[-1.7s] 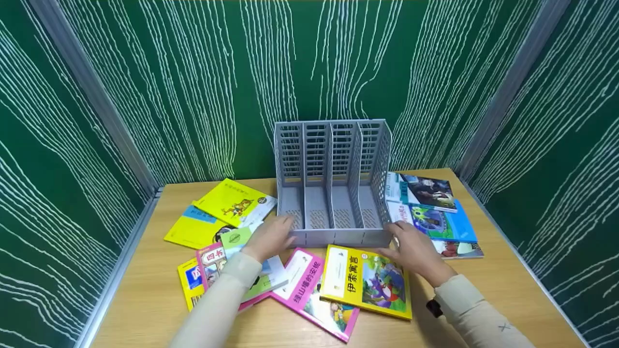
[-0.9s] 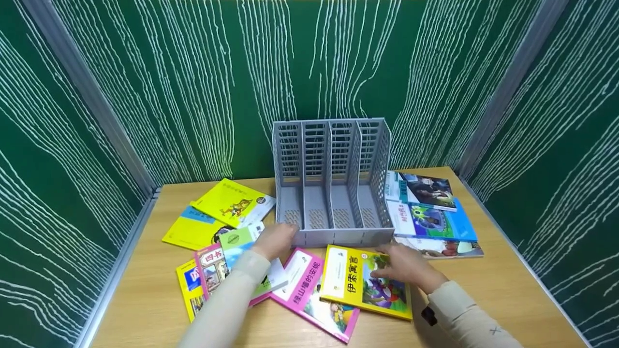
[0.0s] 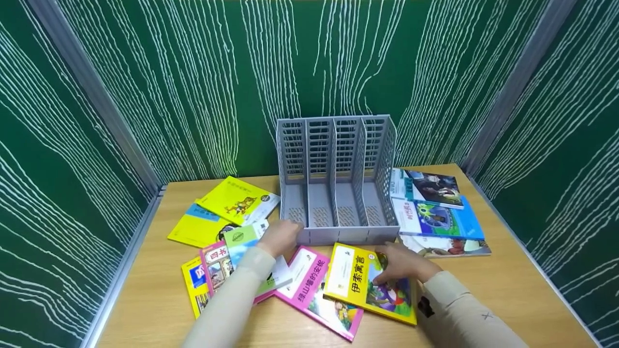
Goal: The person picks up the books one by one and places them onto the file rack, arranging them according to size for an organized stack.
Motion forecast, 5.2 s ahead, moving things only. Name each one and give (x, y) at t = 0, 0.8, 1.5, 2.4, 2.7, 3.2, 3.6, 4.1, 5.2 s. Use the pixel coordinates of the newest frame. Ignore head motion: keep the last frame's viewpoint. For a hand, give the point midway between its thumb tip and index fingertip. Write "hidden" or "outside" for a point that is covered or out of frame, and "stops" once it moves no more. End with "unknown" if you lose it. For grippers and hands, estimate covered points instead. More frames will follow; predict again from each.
yellow illustrated fable book: (371, 281) (371, 282) (373, 274) (374, 246) (374, 239) (368, 232) (359, 233) (349, 236) (334, 229)
left hand: (313, 231) (311, 231) (310, 233) (314, 225) (312, 220) (313, 215) (320, 214) (332, 218) (320, 210)
right hand: (384, 265) (387, 262) (392, 248) (403, 224) (404, 218) (400, 214) (392, 216) (380, 220) (368, 216)

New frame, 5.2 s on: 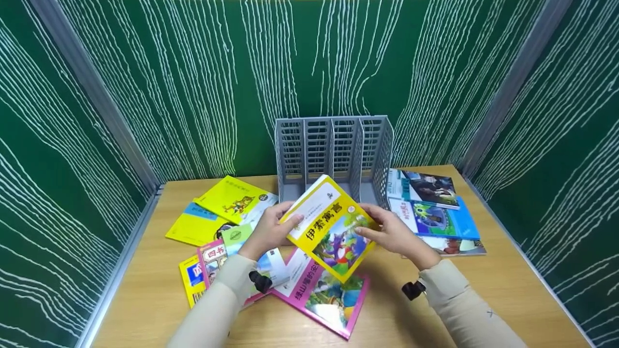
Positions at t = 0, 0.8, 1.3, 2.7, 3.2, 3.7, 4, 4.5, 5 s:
yellow illustrated fable book: (331, 227) (294, 212) (270, 201) (279, 177) (286, 185) (288, 184) (284, 181) stops
left hand: (318, 209) (279, 199) (254, 192) (277, 172) (290, 180) (294, 177) (293, 175) (291, 172) (292, 168)
right hand: (365, 215) (371, 217) (370, 222) (372, 227) stops

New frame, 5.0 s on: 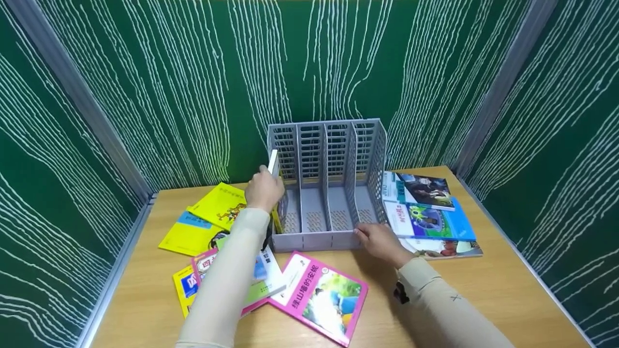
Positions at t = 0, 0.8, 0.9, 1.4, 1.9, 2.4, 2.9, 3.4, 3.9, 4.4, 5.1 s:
pink illustrated storybook: (319, 298) (319, 298) (319, 298) (319, 298) (319, 298) (319, 298) (317, 297) (318, 297) (319, 297) (326, 295) (349, 279)
left hand: (286, 174) (285, 176) (288, 181) (303, 208) (308, 224) (308, 235) (305, 236) stops
right hand: (366, 231) (364, 225) (364, 227) (357, 246) (351, 264) (348, 277) (348, 282) (348, 287) (347, 285) (356, 281) (377, 271)

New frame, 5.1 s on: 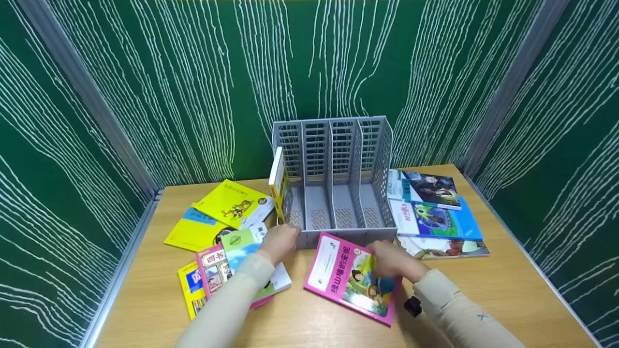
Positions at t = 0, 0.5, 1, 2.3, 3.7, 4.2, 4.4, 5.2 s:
pink illustrated storybook: (353, 277) (358, 267) (359, 256) (345, 226) (327, 222) (312, 205) (302, 196) (282, 173)
left hand: (306, 236) (309, 234) (307, 235) (323, 220) (326, 210) (312, 199) (303, 192) (286, 181)
right hand: (382, 269) (387, 259) (389, 249) (375, 230) (360, 228) (362, 211) (365, 210) (366, 222)

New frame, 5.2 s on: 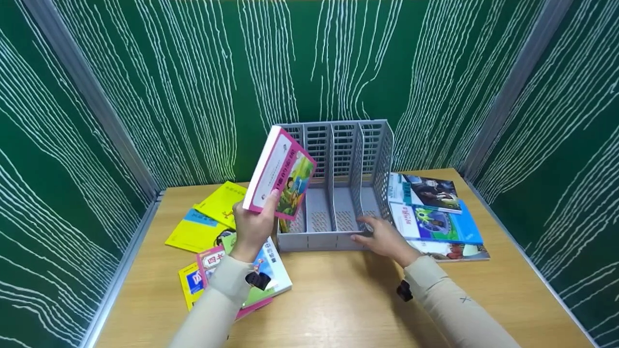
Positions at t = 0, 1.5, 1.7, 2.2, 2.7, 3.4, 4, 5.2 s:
pink illustrated storybook: (283, 175) (292, 180) (293, 184) (298, 186) (293, 188) (293, 185) (295, 188) (285, 186)
left hand: (287, 183) (307, 184) (308, 187) (312, 190) (309, 193) (308, 192) (307, 209) (299, 202)

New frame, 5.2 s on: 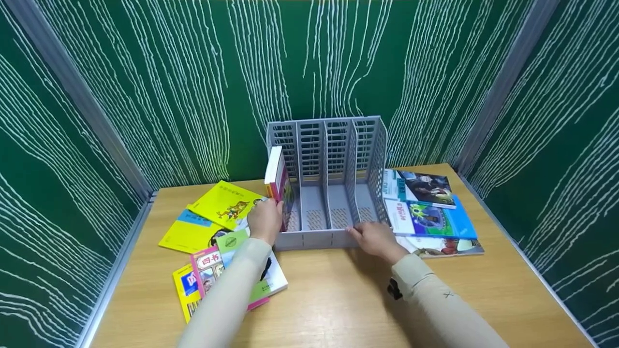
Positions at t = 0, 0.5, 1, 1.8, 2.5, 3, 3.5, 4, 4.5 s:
left hand: (293, 201) (295, 202) (304, 211) (317, 236) stops
right hand: (364, 232) (362, 228) (373, 212) (407, 182) (418, 176) (420, 197) (417, 202) (419, 204) (426, 214)

